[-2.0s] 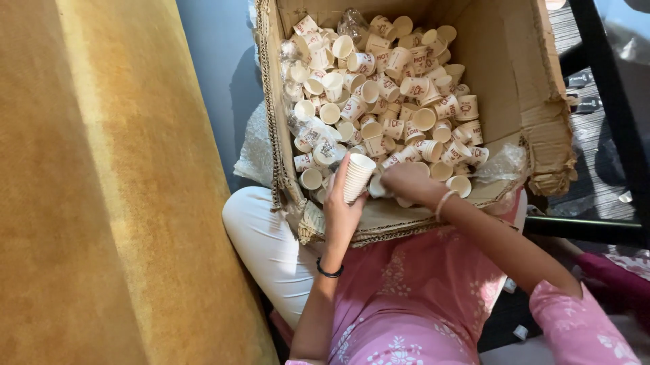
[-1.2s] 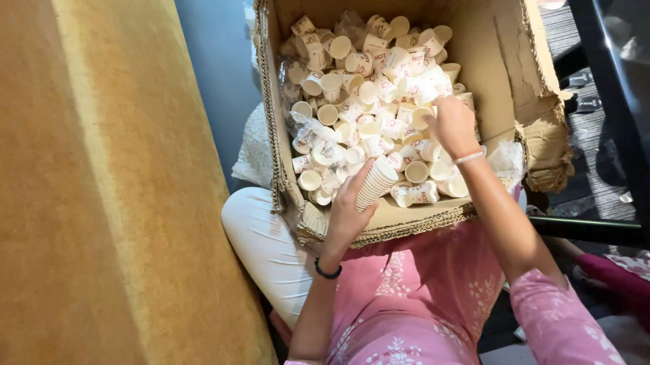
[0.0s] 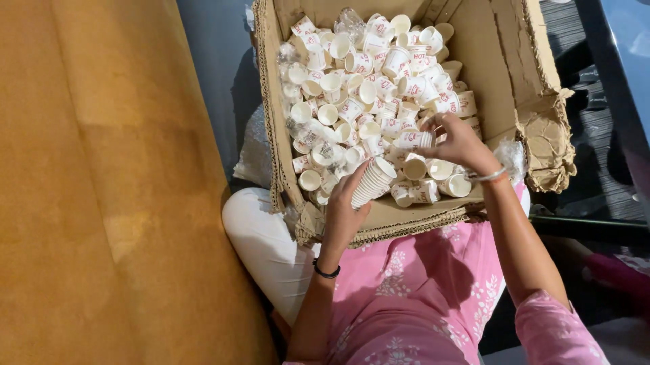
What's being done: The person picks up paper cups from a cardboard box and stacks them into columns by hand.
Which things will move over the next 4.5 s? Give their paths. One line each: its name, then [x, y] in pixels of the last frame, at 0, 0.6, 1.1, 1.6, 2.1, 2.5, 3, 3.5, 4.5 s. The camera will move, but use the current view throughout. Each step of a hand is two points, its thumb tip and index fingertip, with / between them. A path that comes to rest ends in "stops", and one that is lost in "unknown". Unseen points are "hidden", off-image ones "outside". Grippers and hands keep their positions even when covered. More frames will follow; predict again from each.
tall stack of paper cups: [373, 182] [375, 186] [376, 188] [374, 190] [406, 185] [408, 178] [401, 193] [414, 197] [406, 169]
clear plastic sleeve: [315, 137] [315, 137] [315, 137] [315, 137] [315, 137] [319, 146] [352, 126] [369, 127] [396, 155]
short stack of paper cups: [415, 141] [409, 172] [435, 160] [427, 159] hidden hidden hidden hidden hidden
left hand: [370, 203]/[366, 161] [368, 206]/[374, 167] [366, 207]/[372, 167] [366, 209]/[371, 170] [396, 202]/[389, 157] [327, 169]/[314, 162] [358, 156]/[349, 157] [377, 176]/[372, 172] [413, 209]/[405, 207]
right hand: [419, 156]/[428, 133] [412, 190]/[406, 162] [439, 173]/[445, 149] [423, 174]/[433, 147] [422, 184]/[396, 170] [433, 184]/[409, 157] [417, 201]/[403, 173] [426, 213]/[411, 167] [421, 183]/[437, 175]

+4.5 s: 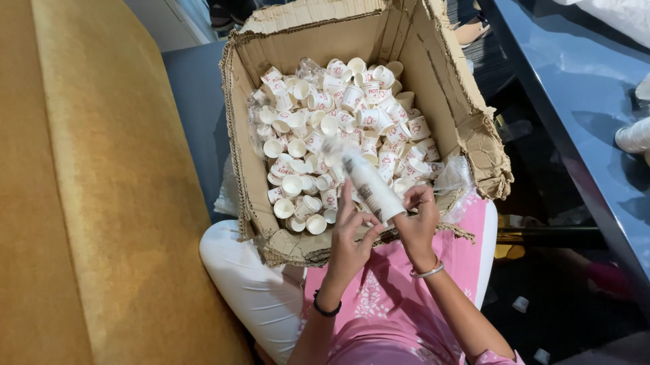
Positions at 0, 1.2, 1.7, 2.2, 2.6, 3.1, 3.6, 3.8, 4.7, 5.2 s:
tall stack of paper cups: [374, 190] [363, 191] [362, 193] [361, 181] [360, 177] [368, 180] [537, 172] [643, 205] outside outside
clear plastic sleeve: [364, 178] [363, 191] [361, 196] [361, 181] [359, 176] [367, 179] [527, 173] [638, 204] outside outside
left hand: [381, 225]/[375, 224] [364, 210]/[364, 198] [353, 215]/[357, 186] [369, 209]/[366, 188] [366, 206]/[369, 193] [377, 222]/[357, 191] [378, 219]/[373, 207] [381, 219]/[377, 209] [378, 214]/[375, 207] [392, 216]/[385, 209]
right hand: [392, 202]/[405, 193] [373, 196]/[381, 180] [375, 218]/[364, 207] [375, 205]/[383, 191] [374, 211]/[382, 201] [374, 204]/[375, 187] [485, 188]/[528, 168] [596, 208]/outside [639, 181]/outside [408, 151]/[413, 126]

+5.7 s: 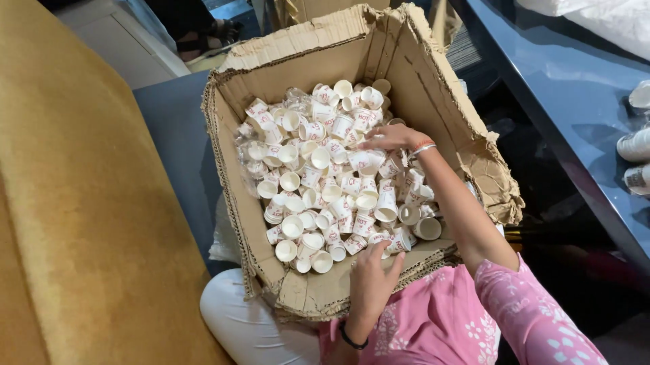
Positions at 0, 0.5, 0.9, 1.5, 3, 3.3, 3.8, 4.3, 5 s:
left hand: [402, 254]/[387, 242] [402, 254]/[389, 241] [402, 254]/[389, 242] [398, 247]/[381, 230] [388, 251]/[367, 229] [390, 253]/[360, 228] [381, 246]/[356, 234] stops
right hand: [361, 148]/[370, 140] [350, 158]/[347, 158] [352, 164]/[353, 166] [345, 174]/[341, 162] [385, 242]/[386, 230] [389, 235]/[392, 225] [397, 223]/[392, 214] [393, 229]/[388, 220] [400, 217]/[402, 205]

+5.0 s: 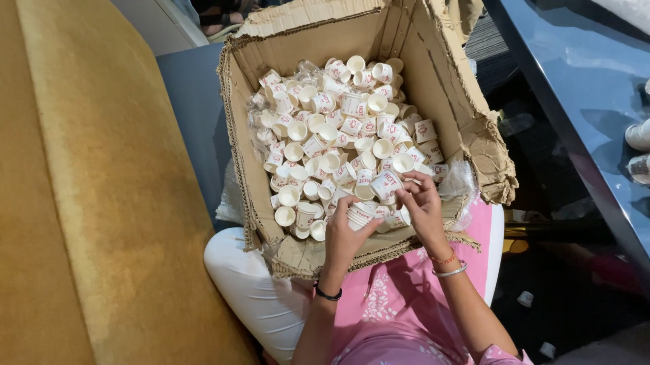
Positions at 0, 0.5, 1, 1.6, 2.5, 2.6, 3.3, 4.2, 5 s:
stack of paper cups: [360, 216] [363, 219] [364, 220] [366, 218] [373, 221] [369, 220] [367, 219] [359, 217] [368, 221]
few nested paper cups: [387, 185] [385, 185] [391, 203] [396, 201] [395, 207] [400, 198] hidden hidden hidden
left hand: [380, 220]/[355, 200] [382, 221]/[362, 207] [385, 225]/[364, 196] [382, 224]/[363, 204] [390, 232]/[376, 197] [387, 228]/[372, 201] [387, 223]/[363, 205] [377, 222]/[353, 184] [385, 232]/[361, 186]
right hand: [399, 191]/[401, 179] [389, 185]/[385, 177] [403, 193]/[399, 186] [401, 195]/[394, 188] [400, 205]/[389, 194] [400, 198]/[395, 188] [389, 212]/[387, 204] [386, 198]/[389, 197] [388, 204]/[393, 201]

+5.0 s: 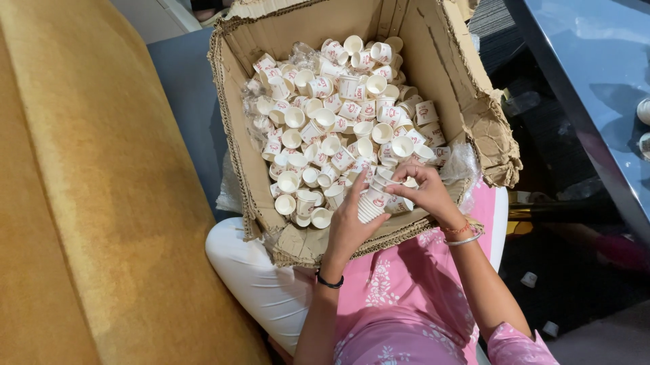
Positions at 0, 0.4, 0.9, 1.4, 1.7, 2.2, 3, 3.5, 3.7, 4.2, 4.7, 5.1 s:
stack of paper cups: [371, 206] [368, 202] [363, 200] [362, 196] [360, 195] [356, 193] [348, 192] [374, 201] [387, 205] [373, 197] [357, 192] [361, 193]
white printed paper cup: hidden hidden hidden hidden hidden hidden hidden [396, 170] [402, 184] hidden hidden hidden
left hand: [388, 216]/[363, 170] [383, 210]/[369, 180] [377, 208]/[362, 176] [378, 206]/[352, 172] [372, 199]/[357, 175] [368, 197]/[351, 174] [361, 193]/[339, 171] [386, 212]/[371, 174] [397, 217]/[388, 172] [387, 205]/[370, 171] [374, 199]/[349, 172] [376, 203]/[352, 173]
right hand: [390, 187]/[396, 184] [399, 174]/[398, 174] [400, 191]/[404, 181] [387, 180]/[383, 170] [380, 189]/[379, 179] [393, 198]/[385, 182] [366, 188]/[372, 183] [412, 166]/[412, 159] [413, 171]/[409, 165] [407, 158]/[403, 151] [388, 140]/[388, 134] [393, 133]/[397, 125]

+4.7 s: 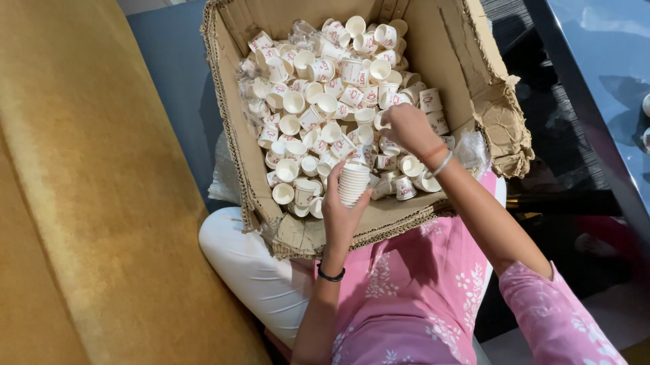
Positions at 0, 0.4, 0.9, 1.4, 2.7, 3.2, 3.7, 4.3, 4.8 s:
stack of paper cups: [352, 184] [357, 185] [361, 182] [360, 185] [362, 187] stops
white printed paper cup: hidden [391, 97] [377, 131] hidden hidden hidden hidden hidden hidden
left hand: [370, 192]/[345, 163] [372, 195]/[348, 164] [376, 194]/[354, 158] [372, 195]/[352, 160] [375, 198]/[357, 161] [374, 198]/[354, 159] [377, 200]/[362, 163] stops
right hand: [384, 129]/[385, 123] [390, 123]/[394, 114] [388, 145]/[389, 142] [408, 124]/[409, 114] [380, 170]/[375, 165] [378, 175]/[372, 169] [403, 171]/[399, 145] [390, 185]/[380, 152] [397, 178]/[373, 151]

